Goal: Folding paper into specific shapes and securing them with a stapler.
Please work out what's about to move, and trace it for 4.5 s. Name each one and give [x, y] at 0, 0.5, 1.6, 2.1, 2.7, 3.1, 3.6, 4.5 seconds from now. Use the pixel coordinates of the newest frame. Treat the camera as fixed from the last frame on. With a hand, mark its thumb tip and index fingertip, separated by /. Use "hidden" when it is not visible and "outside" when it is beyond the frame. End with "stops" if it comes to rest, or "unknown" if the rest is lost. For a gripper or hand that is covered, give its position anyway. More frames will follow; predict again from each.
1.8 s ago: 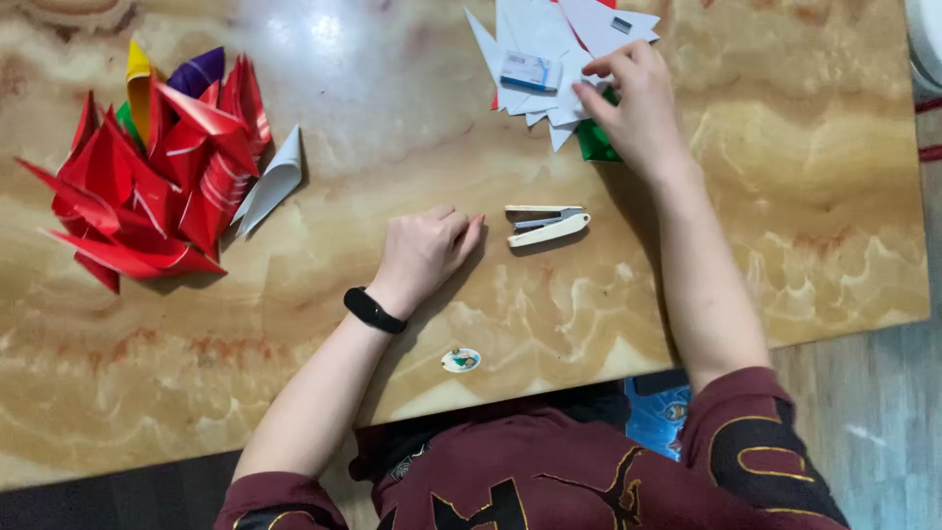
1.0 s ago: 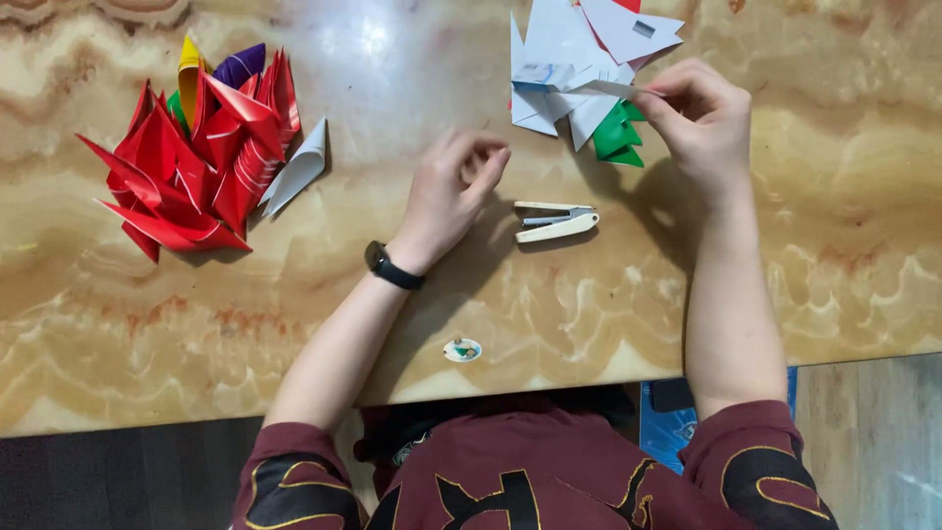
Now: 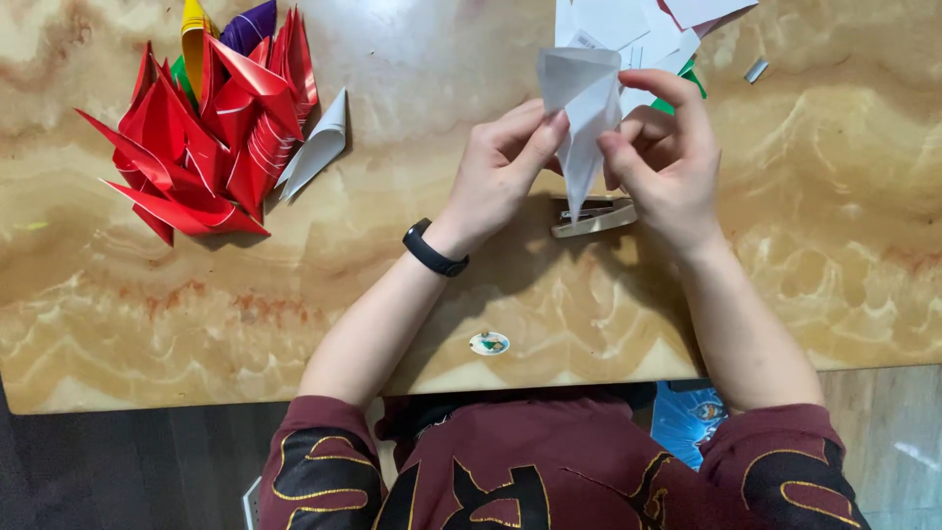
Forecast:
white folded paper petal: [581, 115] [568, 105] [569, 118] [551, 92] [569, 108] [578, 101] [604, 130] [613, 121]
left hand: [557, 126]/[583, 123] [542, 111]/[553, 105] [547, 122]/[557, 130] [534, 116]/[568, 97] [536, 117]/[549, 132] [559, 129]/[562, 130] [580, 154]/[582, 150] [558, 139]/[559, 143]
right hand: [605, 143]/[629, 78] [609, 126]/[612, 118] [595, 131]/[591, 128] [575, 144]/[579, 101] [571, 161]/[568, 154] [604, 130]/[608, 98] [622, 114]/[623, 114] [683, 85]/[669, 85]

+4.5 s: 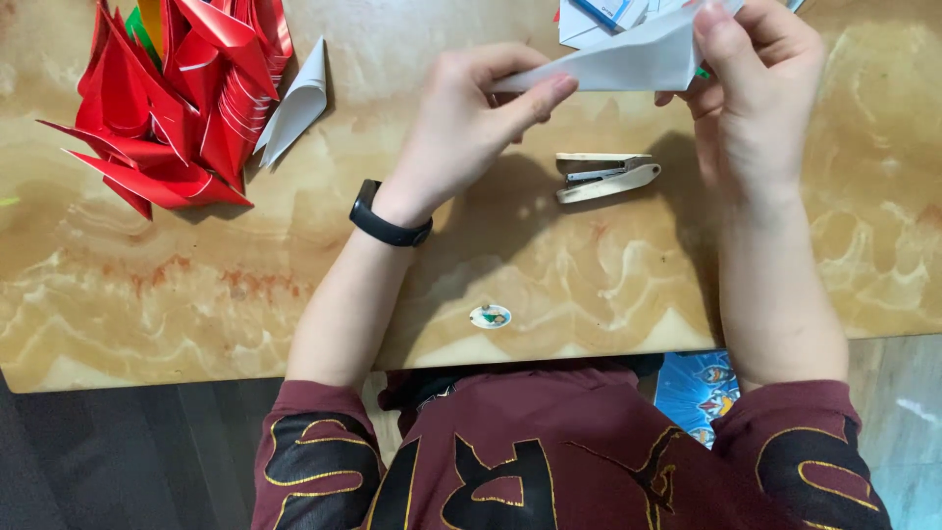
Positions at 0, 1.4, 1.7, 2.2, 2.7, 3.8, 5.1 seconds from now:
white folded paper petal: [630, 63] [534, 118] [525, 127] [527, 124] [519, 132] [531, 138] [524, 141]
cream stapler: [606, 177] [606, 177] [567, 193] [688, 180] stops
left hand: [565, 88]/[565, 93] [478, 113]/[474, 80] [520, 182]/[513, 121] [528, 192]/[526, 131] [484, 156]/[487, 130] [499, 178]/[501, 146] [525, 171]/[513, 177]
right hand: [717, 14]/[698, 15] [564, 124]/[558, 109] [556, 133]/[556, 104] [533, 212]/[529, 144] [549, 155]/[547, 112] [543, 181]/[546, 170] [552, 183]/[539, 161]

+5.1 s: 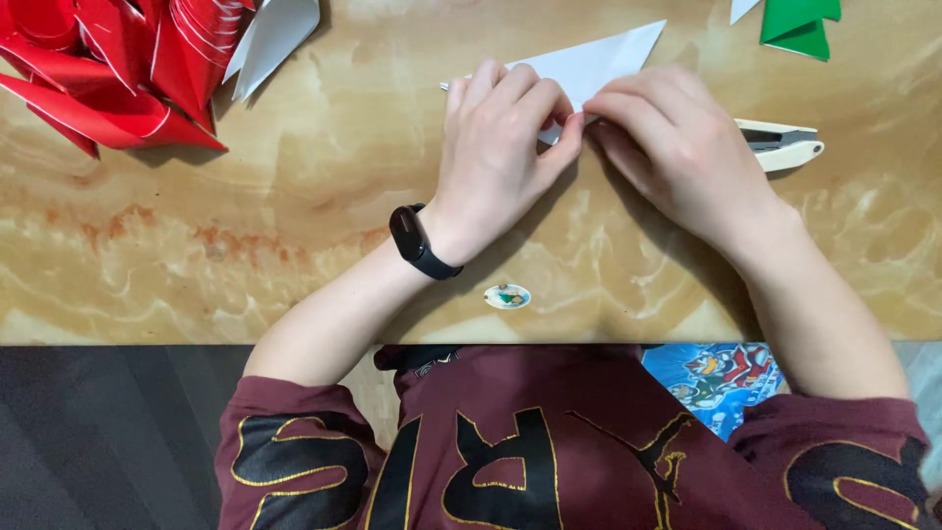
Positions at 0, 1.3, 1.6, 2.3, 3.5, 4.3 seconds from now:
white folded paper petal: [577, 74] [578, 88] [578, 90] [562, 95] [622, 43] outside
left hand: [573, 116]/[558, 123] [569, 125]/[562, 134] [566, 128]/[548, 140] [562, 185]/[572, 119] [605, 26]/[594, 10] outside
right hand: [602, 135]/[593, 104] [610, 143]/[604, 115] [609, 144]/[601, 115] [608, 142]/[605, 110] [618, 100]/outside outside

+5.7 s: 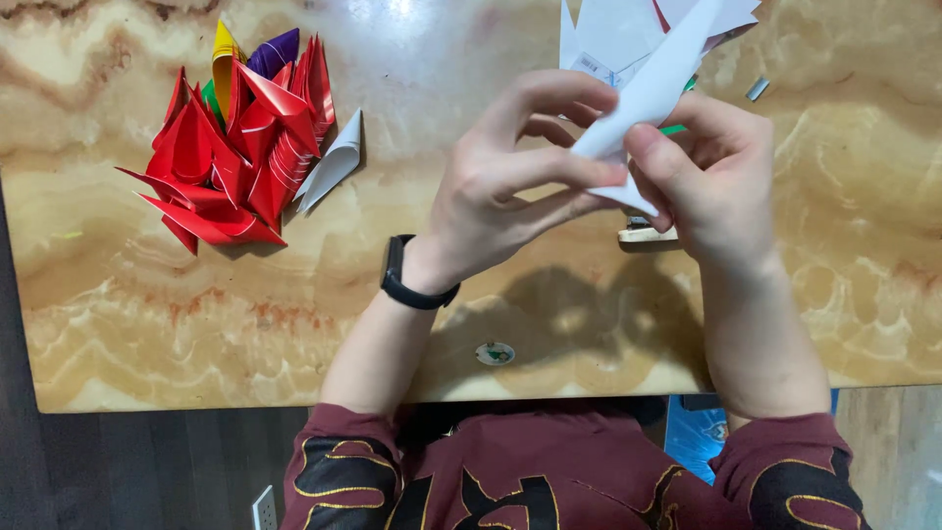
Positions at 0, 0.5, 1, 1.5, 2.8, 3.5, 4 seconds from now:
white folded paper petal: [645, 103] [649, 104] [695, 122] [734, 124] [737, 155] [595, 75] [682, 110]
cream stapler: [648, 230] [648, 230] [648, 230] [648, 230] [648, 230] [669, 225] [681, 182]
left hand: [619, 196]/[618, 182] [599, 197]/[610, 178] [593, 179]/[593, 147] [616, 182]/[618, 152] [614, 180]/[616, 151] [525, 97]/[535, 81] [574, 136]/[580, 122]
right hand: [644, 143]/[632, 122] [640, 160]/[628, 145] [650, 201]/[631, 171] [674, 159]/[662, 159] [661, 172]/[646, 168] [672, 279]/[673, 180] [680, 226]/[690, 145]

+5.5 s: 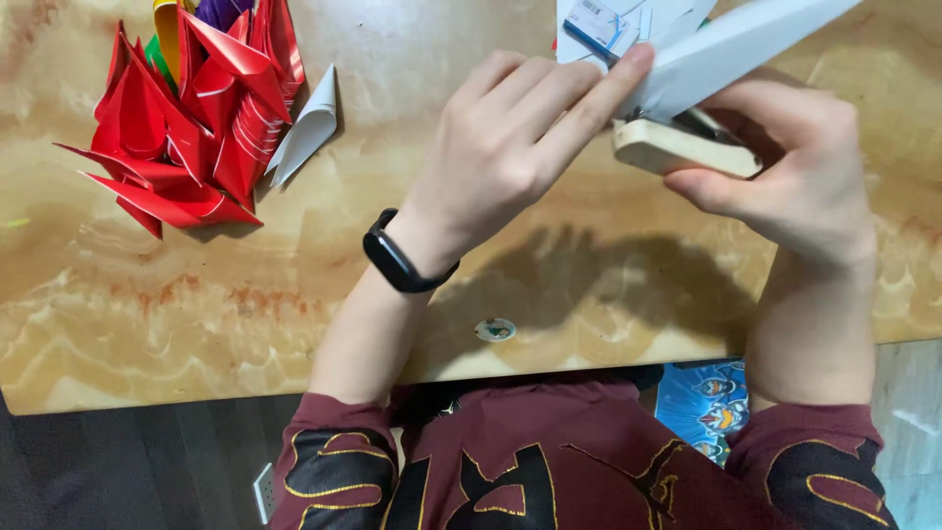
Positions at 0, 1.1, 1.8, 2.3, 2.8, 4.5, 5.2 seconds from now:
white folded paper petal: [721, 53] [597, 98] [572, 84] [553, 86] [573, 78] [226, 153] [197, 161]
cream stapler: [686, 144] [588, 227] stops
left hand: [597, 104]/[643, 43] [559, 88]/[533, 115] [611, 126]/[565, 145] [523, 166]/[567, 56] [542, 65]/[557, 61] [243, 112]/[234, 112] [525, 175]/[528, 170]
right hand: [670, 189]/[680, 105] [529, 188]/[557, 173] [508, 196]/[577, 143] [583, 167]/[608, 140] [577, 143]/[608, 141] [618, 124]/[602, 66] [663, 44]/[662, 29]

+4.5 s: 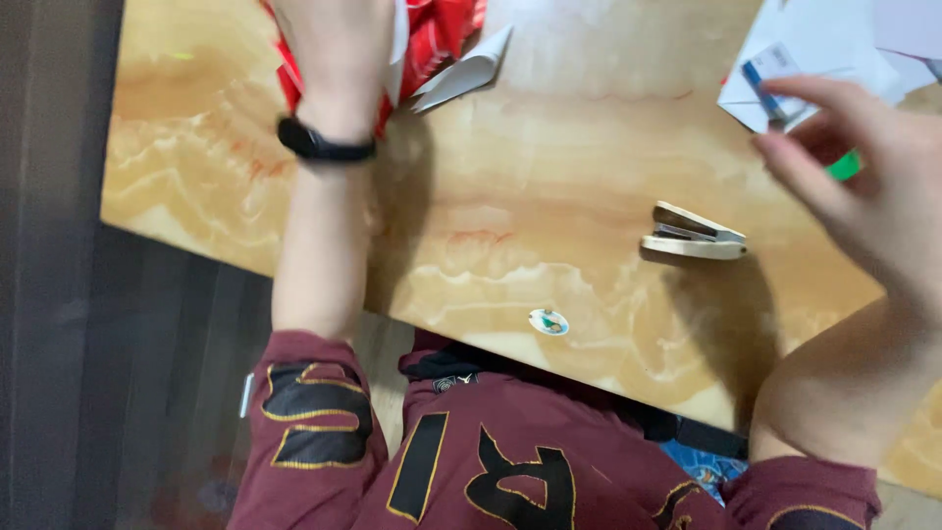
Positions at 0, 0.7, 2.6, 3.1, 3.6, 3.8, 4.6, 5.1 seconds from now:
white folded paper petal: [397, 37] [366, 34] stops
blue and white staple box: [776, 82] [776, 82] hidden hidden [854, 92] [816, 85] [821, 63] [901, 52]
stack of flat folded papers: [832, 44] [832, 44] [863, 87] [892, 90] outside [928, 59] [934, 10] [909, 68]
left hand: [435, 2]/outside [647, 168]/[651, 164] unknown
right hand: [766, 145]/[776, 82] [829, 91]/[833, 76] outside [899, 72]/[907, 64] outside [898, 74]/[915, 39] [808, 92]/[839, 31] [890, 60]/[922, 22]

